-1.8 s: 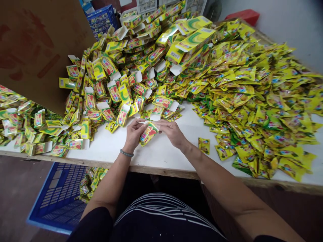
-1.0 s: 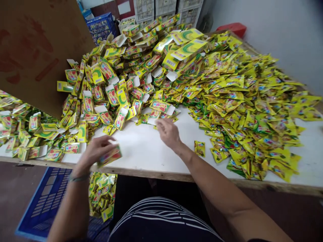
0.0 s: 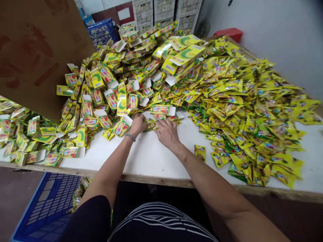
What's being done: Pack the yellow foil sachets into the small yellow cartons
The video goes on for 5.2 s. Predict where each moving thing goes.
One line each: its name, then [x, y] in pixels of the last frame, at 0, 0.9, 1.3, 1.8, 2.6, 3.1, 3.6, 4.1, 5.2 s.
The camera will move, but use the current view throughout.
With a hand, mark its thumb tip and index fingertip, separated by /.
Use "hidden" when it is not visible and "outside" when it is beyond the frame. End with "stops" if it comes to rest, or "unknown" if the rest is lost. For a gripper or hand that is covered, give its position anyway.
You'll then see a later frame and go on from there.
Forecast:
small yellow carton: [149, 124] [145, 138] [144, 138] [144, 137] [132, 146] [149, 149] [146, 146] [146, 147] [145, 143]
yellow foil sachet: [158, 126] [158, 133] [157, 132] [154, 134] [157, 127] [155, 135] [152, 133] [150, 132] hidden
left hand: [149, 123]/[146, 121] [148, 136]/[143, 134] [147, 136]/[143, 128] [150, 137]/[143, 126] [137, 143]/[134, 139] [154, 146]/[153, 138] [152, 141]/[149, 135] [151, 142]/[148, 134] [145, 134]/[142, 130]
right hand: [156, 129]/[155, 122] [154, 134]/[156, 129] [152, 134]/[155, 129] [152, 136]/[154, 126] [151, 128]/[152, 124] [153, 136]/[152, 134] [151, 131]/[153, 131] [150, 132]/[154, 132] [149, 134]/[146, 132]

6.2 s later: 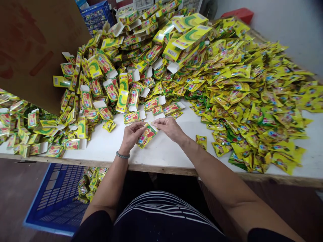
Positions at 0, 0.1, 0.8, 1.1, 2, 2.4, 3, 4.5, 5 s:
yellow foil sachet: [109, 126] [109, 126] [109, 126] [109, 126] [109, 126] [109, 126] [109, 126] hidden [130, 146]
left hand: [147, 128]/[146, 124] [146, 128]/[146, 124] [144, 127]/[143, 121] [145, 128]/[144, 123] [144, 126]/[143, 121] [141, 125]/[140, 119] [89, 155]/[85, 150] unknown
right hand: [151, 124]/[150, 125] [151, 124]/[150, 126] [151, 128]/[146, 127] [152, 130]/[146, 129] [151, 132]/[146, 130] [149, 128]/[141, 120] [151, 130]/[151, 122] unknown

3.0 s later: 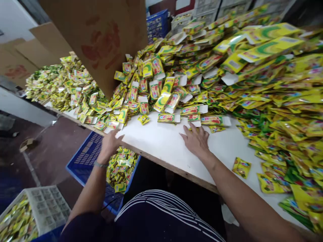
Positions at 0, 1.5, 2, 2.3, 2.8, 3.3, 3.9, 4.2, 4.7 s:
yellow foil sachet: [144, 120] hidden [158, 140] [147, 139] [165, 140] [182, 146] stops
yellow foil sachet: hidden hidden hidden hidden [180, 133] [193, 130] [184, 133] [184, 130] [196, 126]

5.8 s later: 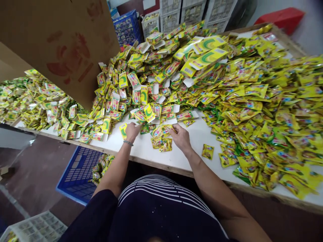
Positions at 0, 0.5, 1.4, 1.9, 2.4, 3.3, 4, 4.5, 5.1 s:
yellow foil sachet: [166, 130] [161, 131] [158, 130] [158, 132] hidden hidden hidden hidden hidden
small yellow carton: [124, 130] [124, 130] [124, 130] [124, 130] [124, 130] [144, 136] [142, 139] [142, 144] [147, 144]
left hand: [140, 125]/[138, 126] [141, 132]/[139, 132] [151, 131]/[149, 132] [154, 134]/[150, 133] [149, 138]/[144, 131] [147, 146]/[145, 138] [145, 135]/[141, 136] [146, 139]/[144, 138] [148, 139]/[148, 138]
right hand: [167, 127]/[169, 131] [160, 130]/[162, 131] [158, 128]/[162, 131] [155, 132]/[159, 133] unknown

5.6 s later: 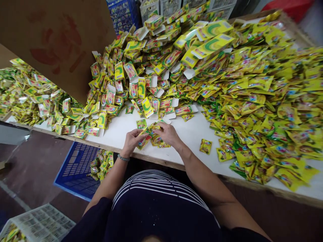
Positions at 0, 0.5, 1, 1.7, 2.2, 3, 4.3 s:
small yellow carton: [143, 140] [145, 139] [145, 135] [145, 140] [146, 140] [110, 153] hidden
left hand: [148, 135]/[146, 132] [151, 136]/[149, 130] [146, 130]/[142, 123] [146, 133]/[140, 128] [147, 134]/[144, 129] [117, 145]/[115, 143] [152, 131]/[147, 128]
right hand: [153, 130]/[153, 130] [151, 128]/[152, 129] [150, 128]/[148, 125] [148, 131]/[146, 133] [149, 132]/[148, 131] [150, 132]/[144, 129] [148, 131]/[151, 132]

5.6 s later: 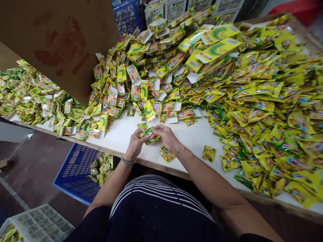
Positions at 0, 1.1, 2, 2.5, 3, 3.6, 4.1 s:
small yellow carton: hidden [133, 114] [148, 143] [149, 142] [149, 142] [146, 142] [144, 140]
left hand: [151, 136]/[144, 132] [136, 115]/[132, 113] [154, 138]/[150, 139] [155, 139]/[154, 134] [153, 136]/[152, 132] [146, 133]/[143, 129] [147, 132]/[140, 129]
right hand: [151, 129]/[153, 131] [155, 124]/[155, 122] [153, 132]/[154, 129] unknown

